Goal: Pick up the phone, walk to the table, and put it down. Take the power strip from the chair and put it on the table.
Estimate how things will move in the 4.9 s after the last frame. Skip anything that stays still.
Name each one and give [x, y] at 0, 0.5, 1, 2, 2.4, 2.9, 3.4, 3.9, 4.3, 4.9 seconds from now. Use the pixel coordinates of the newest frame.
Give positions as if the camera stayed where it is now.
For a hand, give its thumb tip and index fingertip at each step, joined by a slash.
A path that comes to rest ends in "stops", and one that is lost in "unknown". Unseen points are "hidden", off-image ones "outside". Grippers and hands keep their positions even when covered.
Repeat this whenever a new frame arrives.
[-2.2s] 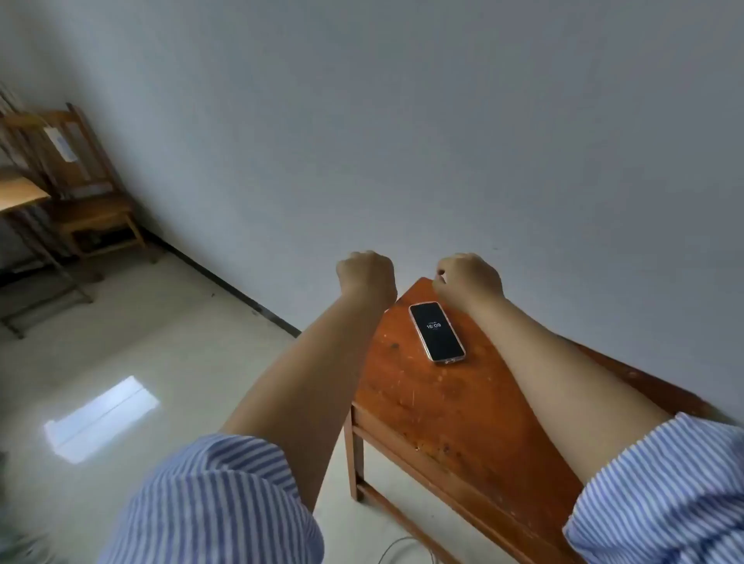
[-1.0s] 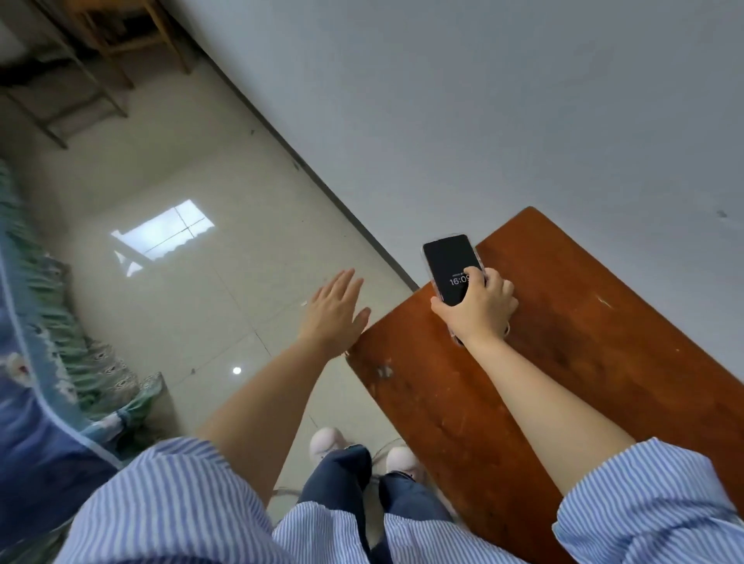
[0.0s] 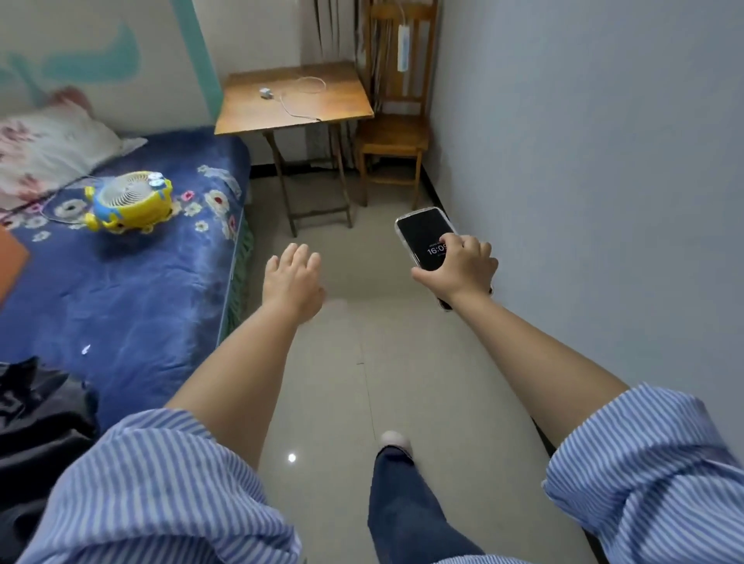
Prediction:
black phone in clear case: [439, 251] [345, 110] [296, 62] [250, 96] [245, 105] stops
left hand: [316, 282]/[312, 251] [258, 126]/[251, 110] [232, 75]/[226, 66] [225, 109]/[222, 110] [234, 123]/[228, 120] [240, 92]/[237, 87] [296, 36]/[293, 28] outside outside [398, 9]/[396, 14]
right hand: [415, 268]/[442, 243] [330, 120]/[348, 106] [283, 66]/[299, 56] [242, 101]/[252, 97] [240, 111]/[245, 105] [261, 91]/[266, 88] [331, 27]/[335, 23] outside outside [413, 6]/[412, 1]

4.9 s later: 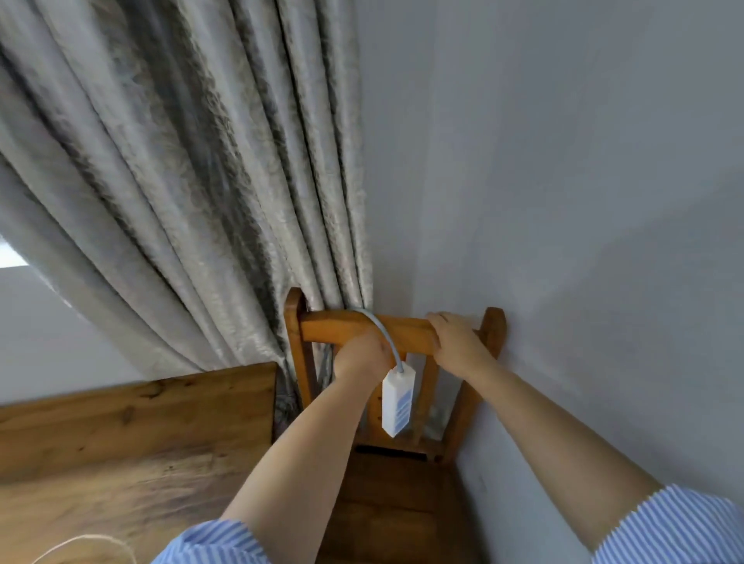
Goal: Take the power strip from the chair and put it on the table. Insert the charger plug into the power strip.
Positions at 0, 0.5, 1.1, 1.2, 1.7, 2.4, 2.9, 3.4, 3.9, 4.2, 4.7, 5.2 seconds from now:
white power strip: [398, 400] [394, 398] [255, 402] [261, 392] [209, 422] outside [55, 549] [36, 465] [79, 479] [76, 484] [83, 477] [83, 477]
white charging cable: [120, 509] [120, 509] [120, 509] [120, 509] [120, 509] [120, 509] [120, 509] [120, 509] [120, 509] [120, 509] [120, 509] [76, 534]
left hand: [381, 353]/[375, 353] [382, 331]/[384, 348] [272, 284]/[276, 303] [265, 272]/[270, 291] [245, 301]/[242, 319] [96, 452]/[78, 480] [30, 512]/[17, 527] [97, 431]/[115, 425] [145, 450]/[157, 441] [128, 479]/[141, 456] outside outside
right hand: [429, 338]/[423, 314] [431, 342]/[425, 317] [379, 324]/[369, 314] [372, 323]/[358, 313] [374, 319]/[364, 314] [182, 430]/[177, 452] [148, 433]/[121, 465] [197, 421]/[207, 445] [224, 433]/[233, 438] [225, 441]/[234, 444] [137, 532]/[131, 524] outside

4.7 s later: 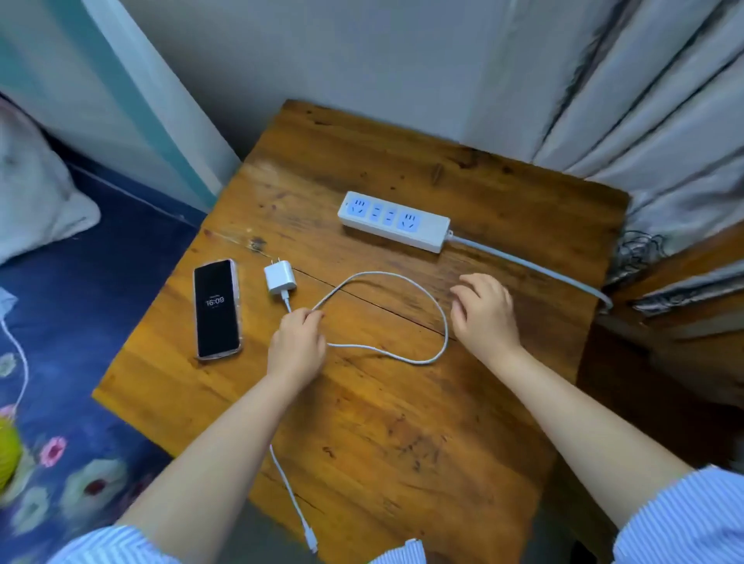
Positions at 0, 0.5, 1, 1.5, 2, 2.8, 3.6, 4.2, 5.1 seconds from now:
white charger plug: [279, 277] [279, 277] [348, 315] [340, 291] [362, 279] [394, 221] [380, 213] [372, 213] [380, 214]
white charging cable: [389, 273] [368, 275] [430, 301] [418, 276] [430, 277] [426, 279] [419, 265] [415, 268] [391, 275]
left hand: [318, 332]/[317, 311] [270, 389]/[271, 382] [309, 350]/[296, 322] [301, 332]/[284, 306] [301, 332]/[283, 304] [301, 334]/[280, 308] [301, 330]/[283, 303] [301, 329]/[281, 303] [282, 345]/[284, 329]
right hand: [462, 312]/[458, 301] [339, 348]/[335, 347] [419, 373]/[423, 361] [344, 291]/[347, 279] [348, 288]/[369, 257] [393, 230]/[401, 205] [374, 214]/[375, 208] [368, 214]/[367, 211] [337, 319]/[336, 312]

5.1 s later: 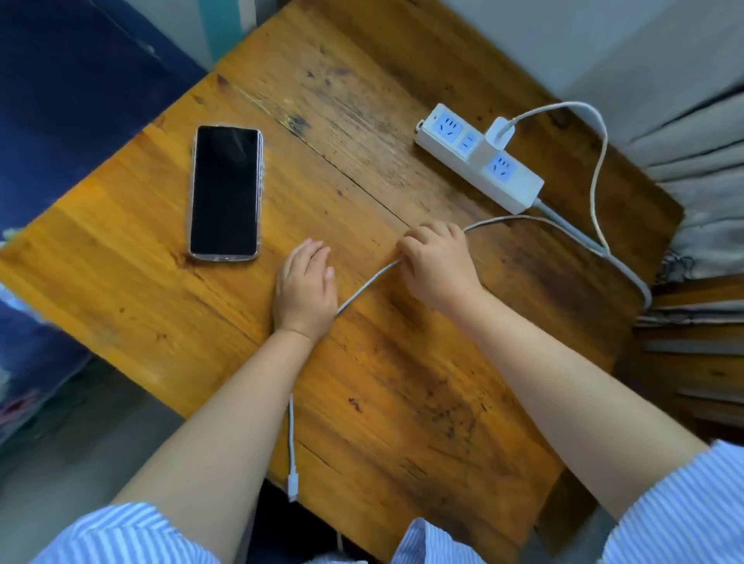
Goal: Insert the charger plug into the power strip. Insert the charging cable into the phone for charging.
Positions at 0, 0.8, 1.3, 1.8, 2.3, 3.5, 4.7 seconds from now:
black phone in clear case: [226, 192] [226, 192] [226, 192] [226, 192] [225, 191] [195, 225] [196, 248]
white charging cable: [488, 221] [471, 325] [499, 346] [475, 311] [478, 307] [454, 324] [450, 324]
left hand: [325, 268]/[323, 248] [241, 457]/[243, 448] [239, 440]/[244, 413] [227, 323]/[234, 300] [196, 239]/[270, 216] [184, 273]/[243, 196] [192, 297]/[240, 219]
right hand: [407, 255]/[402, 246] [393, 373]/[414, 359] [429, 381]/[439, 390] [288, 369]/[294, 328] [351, 367]/[356, 352] [262, 288]/[260, 286] [260, 306]/[258, 304]

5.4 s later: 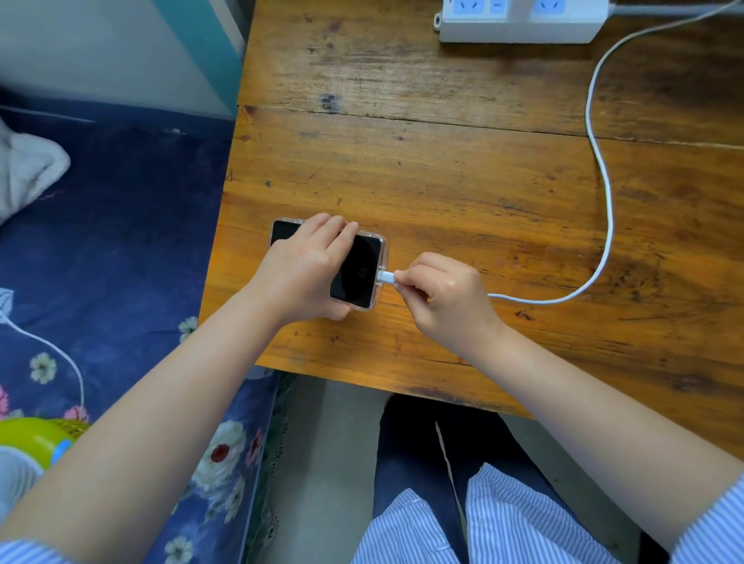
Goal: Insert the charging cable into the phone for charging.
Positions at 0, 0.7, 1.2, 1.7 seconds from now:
black phone in clear case: [328, 262] [333, 198] [314, 167] [312, 160]
white charging cable: [606, 180] [609, 146] [605, 135] [603, 128]
left hand: [346, 306]/[348, 221] [360, 233]/[365, 154] [341, 206]/[351, 127] [397, 185]/[377, 135]
right hand: [402, 281]/[402, 288] [446, 211]/[430, 197] [445, 185]/[425, 171] [487, 227]/[481, 206]

